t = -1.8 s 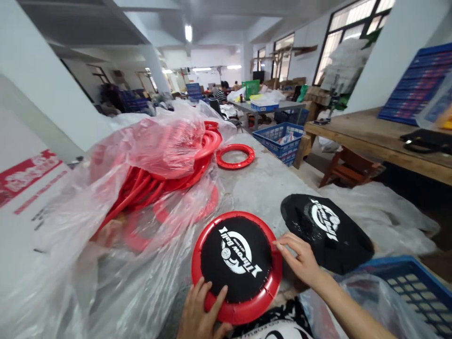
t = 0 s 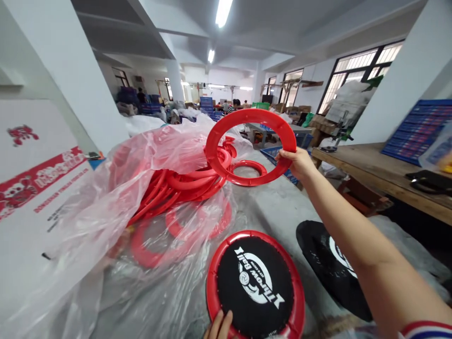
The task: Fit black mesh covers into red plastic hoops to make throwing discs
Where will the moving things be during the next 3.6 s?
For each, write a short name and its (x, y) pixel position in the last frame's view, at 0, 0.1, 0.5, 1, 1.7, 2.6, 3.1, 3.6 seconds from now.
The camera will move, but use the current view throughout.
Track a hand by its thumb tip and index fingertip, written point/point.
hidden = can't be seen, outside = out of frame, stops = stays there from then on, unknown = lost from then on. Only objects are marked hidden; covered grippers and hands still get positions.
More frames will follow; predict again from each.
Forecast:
red hoop with black mesh cover: hidden hidden (262, 292) (263, 290) (260, 290) outside outside outside
red plastic hoop rim: (250, 147) (262, 157) (270, 260) (263, 293) (260, 295) outside outside outside
right hand: (277, 152)/(282, 153) (289, 163)/(291, 162) (318, 294)/(302, 271) outside/(281, 316) outside/(289, 307) outside outside outside

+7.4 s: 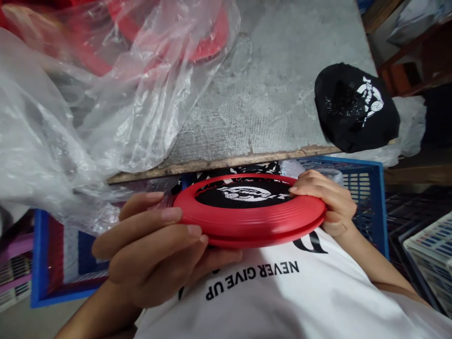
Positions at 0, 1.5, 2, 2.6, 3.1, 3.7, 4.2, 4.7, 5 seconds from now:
red hoop with black mesh cover: (247, 203) (248, 209) (247, 208) (249, 208) (252, 199) (274, 190) (267, 187) (242, 199) (246, 203)
red plastic hoop rim: (247, 205) (248, 211) (247, 211) (249, 211) (252, 202) (274, 188) (268, 182) (242, 194) (246, 200)
right hand: (334, 224)/(292, 194) (319, 245)/(293, 201) (319, 246)/(293, 200) (319, 245)/(292, 198) (312, 237)/(291, 186) (305, 189)/(294, 167) (302, 150)/(293, 156) (266, 151)/(270, 156) (282, 139)/(277, 154)

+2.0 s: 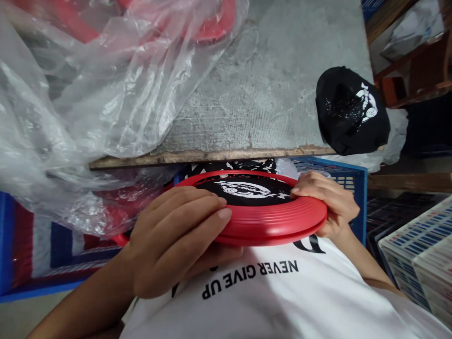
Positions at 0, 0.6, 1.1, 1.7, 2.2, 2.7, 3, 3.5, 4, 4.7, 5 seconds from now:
red hoop with black mesh cover: (247, 202) (249, 201) (254, 192) (282, 182) (269, 181) (244, 191) (247, 196) (294, 189) (284, 182) (294, 174) (268, 175)
red plastic hoop rim: (247, 204) (249, 204) (253, 195) (283, 179) (271, 175) (244, 186) (248, 192) (294, 187) (284, 181) (295, 171) (269, 172)
left hand: (227, 237)/(229, 223) (233, 239)/(237, 216) (237, 226)/(236, 204) (261, 200)/(256, 172) (257, 168)/(253, 158) (266, 169)/(250, 159) (279, 168)/(258, 160) (311, 216)/(267, 172) (311, 190)/(264, 163) (325, 171)/(285, 154) (324, 176)/(279, 155)
right hand: (317, 242)/(293, 195) (318, 240)/(293, 194) (312, 232)/(293, 181) (316, 182)/(300, 161) (310, 143)/(296, 152) (277, 140)/(275, 148) (295, 128)/(282, 147) (377, 154)/(336, 161) (362, 155)/(324, 165) (362, 137)/(329, 135) (330, 140)/(310, 157)

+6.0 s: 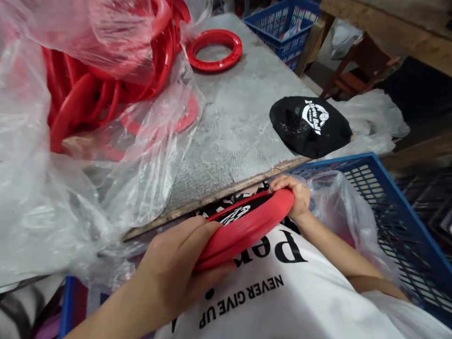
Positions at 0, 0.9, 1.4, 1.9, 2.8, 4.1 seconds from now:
red hoop with black mesh cover: (240, 222) (246, 214) (241, 220) (225, 204) (239, 191) (236, 201)
red plastic hoop rim: (242, 224) (246, 212) (240, 216) (225, 200) (238, 188) (235, 198)
left hand: (229, 260)/(224, 234) (227, 239)/(223, 218) (221, 253)/(212, 224) (211, 248)/(188, 222) (218, 220)/(211, 202) (215, 231)/(209, 213)
right hand: (297, 185)/(275, 191) (300, 179)/(282, 192) (306, 201)/(276, 178) unknown

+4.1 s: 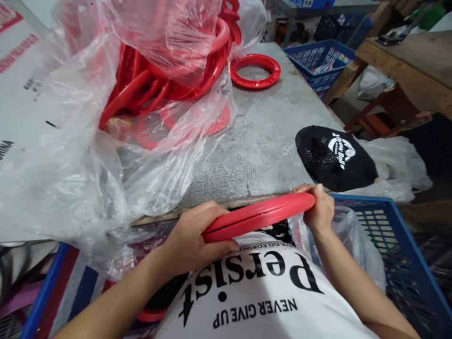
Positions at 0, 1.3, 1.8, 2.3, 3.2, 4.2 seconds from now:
red hoop with black mesh cover: (258, 217) (256, 216) (282, 204) (284, 193) (264, 175) (221, 193)
red plastic hoop rim: (258, 214) (256, 214) (282, 203) (284, 193) (264, 175) (222, 194)
left hand: (237, 243)/(232, 222) (244, 236)/(237, 220) (246, 234)/(241, 216) (255, 212)/(242, 213) (200, 178)/(216, 172) unknown
right hand: (324, 186)/(301, 195) (292, 204)/(277, 195) unknown

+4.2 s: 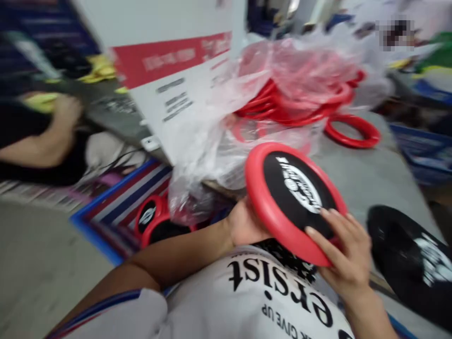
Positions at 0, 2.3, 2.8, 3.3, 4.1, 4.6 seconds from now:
right hand: (317, 246)/(305, 231) (310, 217)/(297, 224) (304, 217)/(296, 224) (302, 221)/(298, 225) (300, 214)/(297, 220) (307, 215)/(298, 223)

